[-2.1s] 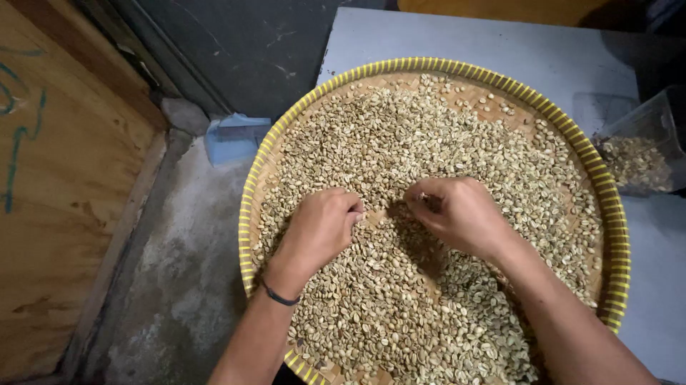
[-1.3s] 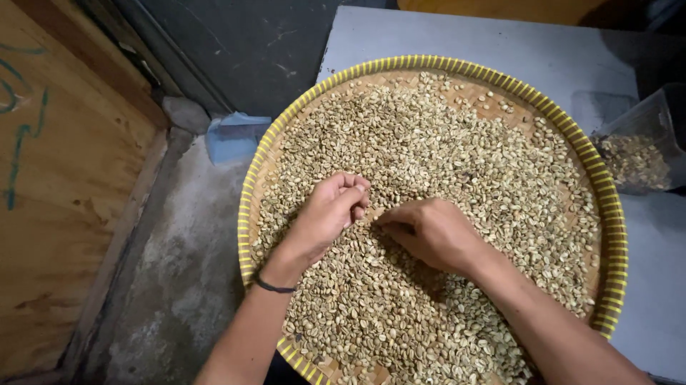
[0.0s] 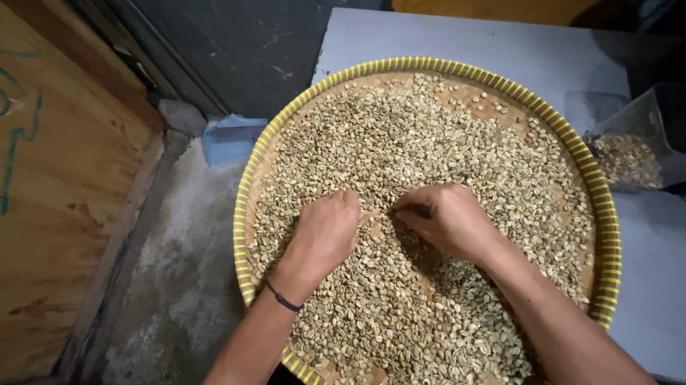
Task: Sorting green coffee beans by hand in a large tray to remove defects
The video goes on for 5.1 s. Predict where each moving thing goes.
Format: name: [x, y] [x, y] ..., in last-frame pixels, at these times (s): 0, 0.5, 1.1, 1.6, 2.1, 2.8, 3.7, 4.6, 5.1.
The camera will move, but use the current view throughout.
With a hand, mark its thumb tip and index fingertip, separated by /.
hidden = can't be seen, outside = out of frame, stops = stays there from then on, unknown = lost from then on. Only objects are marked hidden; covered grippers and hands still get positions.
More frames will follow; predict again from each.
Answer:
left hand: [352, 219]/[349, 214] [357, 188]/[362, 197] [376, 239]/[382, 236] [376, 220]/[376, 224] [386, 220]/[396, 213] [387, 209]/[383, 217] [386, 186]/[393, 202] [434, 192]/[438, 186] [432, 215]/[443, 214]
right hand: [404, 221]/[396, 214] [400, 227]/[405, 219] [420, 217]/[407, 209] [399, 221]/[395, 217] [441, 168]/[442, 176] [407, 225]/[402, 220] [405, 198]/[392, 203] [462, 196]/[461, 189] [481, 179]/[479, 176]

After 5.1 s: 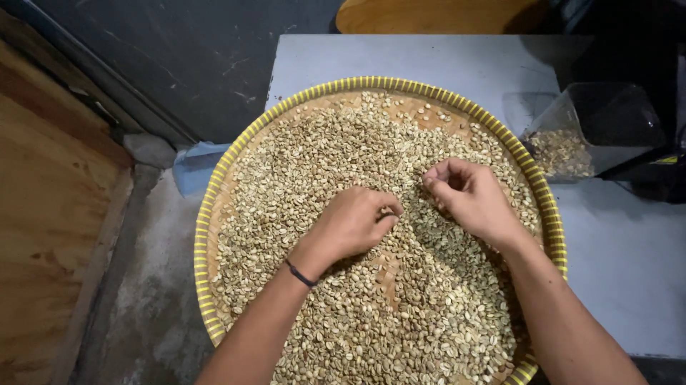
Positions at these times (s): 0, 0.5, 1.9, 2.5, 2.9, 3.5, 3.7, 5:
handful of defective coffee beans: hidden hidden [379, 216] [418, 236] [499, 214] hidden hidden hidden
left hand: [388, 227]/[399, 224] [391, 230]/[388, 234] [369, 194]/[389, 198] [454, 225]/[446, 181] [433, 233]/[427, 197] [450, 272]/[457, 215] [437, 271]/[441, 217] [371, 219]/[366, 176]
right hand: [431, 186]/[429, 184] [442, 187]/[420, 199] [391, 199]/[380, 190] [434, 204]/[407, 211] [482, 168]/[503, 207] [611, 82]/[606, 85] [490, 180]/[488, 165] [367, 309]/[352, 258]

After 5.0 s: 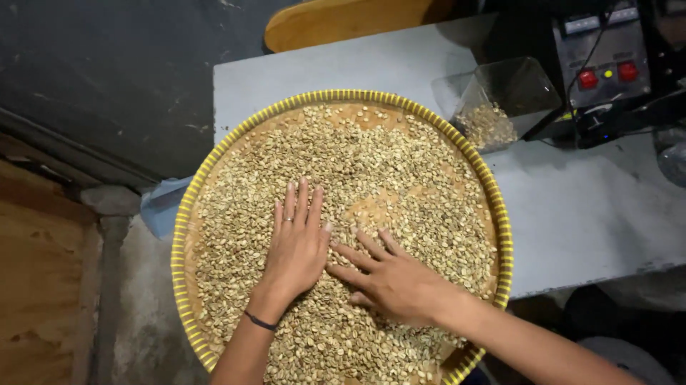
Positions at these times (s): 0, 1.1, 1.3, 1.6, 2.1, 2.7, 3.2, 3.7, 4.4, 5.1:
left hand: [332, 224]/[319, 186] [455, 314]/[477, 309] [425, 276]/[440, 266] [321, 219]/[328, 210] [362, 231]/[377, 222] [342, 240]/[350, 230] [343, 220]/[357, 212] [351, 209]/[360, 202] [358, 228]/[366, 214] [344, 253]/[353, 241]
right hand: [344, 306]/[322, 263] [450, 247]/[470, 275] [424, 224]/[433, 255] [373, 173]/[368, 188] [384, 193]/[378, 209] [381, 179]/[370, 171] [416, 228]/[411, 220] [419, 230]/[417, 223] [403, 237]/[401, 238] [405, 267]/[401, 266]

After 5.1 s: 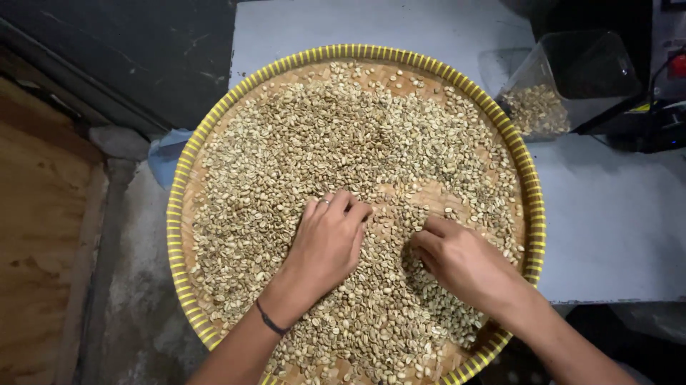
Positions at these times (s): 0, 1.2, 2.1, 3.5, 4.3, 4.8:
left hand: [357, 229]/[368, 217] [357, 213]/[361, 205] [351, 192]/[361, 187] [319, 183]/[327, 182] [314, 164]/[319, 177] [311, 167]/[322, 173]
right hand: [420, 255]/[416, 253] [417, 213]/[406, 218] [384, 199]/[388, 190] [368, 229]/[371, 226] [364, 192]/[362, 192] [337, 206]/[328, 194]

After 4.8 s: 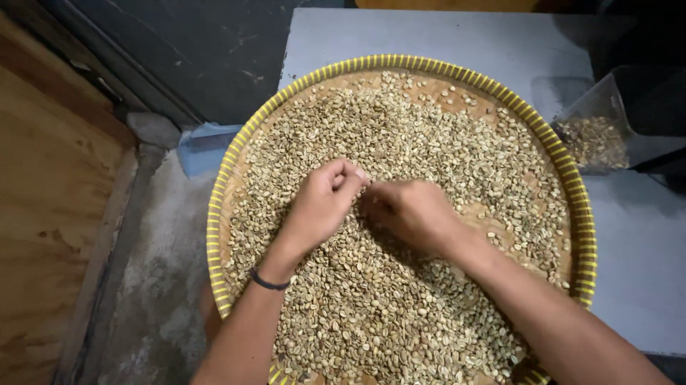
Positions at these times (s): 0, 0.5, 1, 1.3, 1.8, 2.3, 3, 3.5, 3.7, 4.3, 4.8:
left hand: [361, 174]/[371, 182] [370, 214]/[379, 213] [376, 220]/[380, 221] [366, 180]/[371, 193] [371, 184]/[375, 192] [365, 221]/[361, 226] [379, 213]/[381, 214] [367, 176]/[371, 192] [350, 170]/[356, 176] [361, 221]/[365, 219] [370, 215]/[369, 220]
right hand: [378, 216]/[370, 203] [431, 201]/[421, 191] [419, 202]/[411, 191] [396, 204]/[386, 195] [398, 194]/[396, 198] [414, 202]/[400, 197] [432, 180]/[423, 181] [407, 210]/[395, 202] [406, 213]/[407, 218] [418, 213]/[406, 217] [420, 204]/[420, 203]

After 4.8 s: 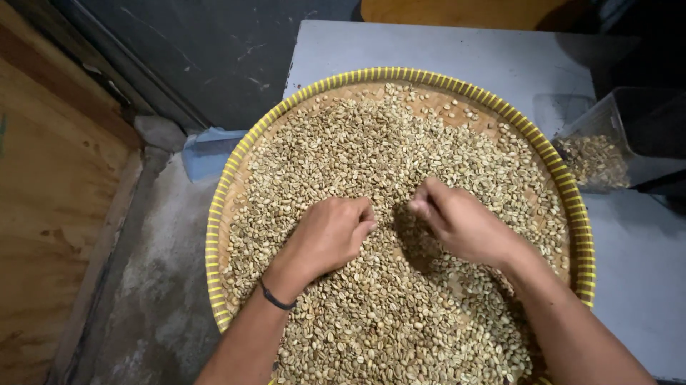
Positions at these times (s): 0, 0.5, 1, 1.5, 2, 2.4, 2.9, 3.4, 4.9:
left hand: [368, 226]/[367, 232] [376, 230]/[378, 237] [373, 209]/[376, 218] [383, 238]/[384, 239] [397, 241]/[401, 242] [389, 244]/[393, 242] [401, 257]/[406, 254] [397, 260]/[391, 261] [371, 202]/[407, 215]
right hand: [419, 217]/[419, 216] [413, 233]/[405, 236] [415, 222]/[415, 221] [421, 239]/[408, 233] [442, 213]/[433, 217] [417, 245]/[402, 235] [432, 209]/[432, 212] [418, 212]/[407, 207] [395, 228]/[391, 224]

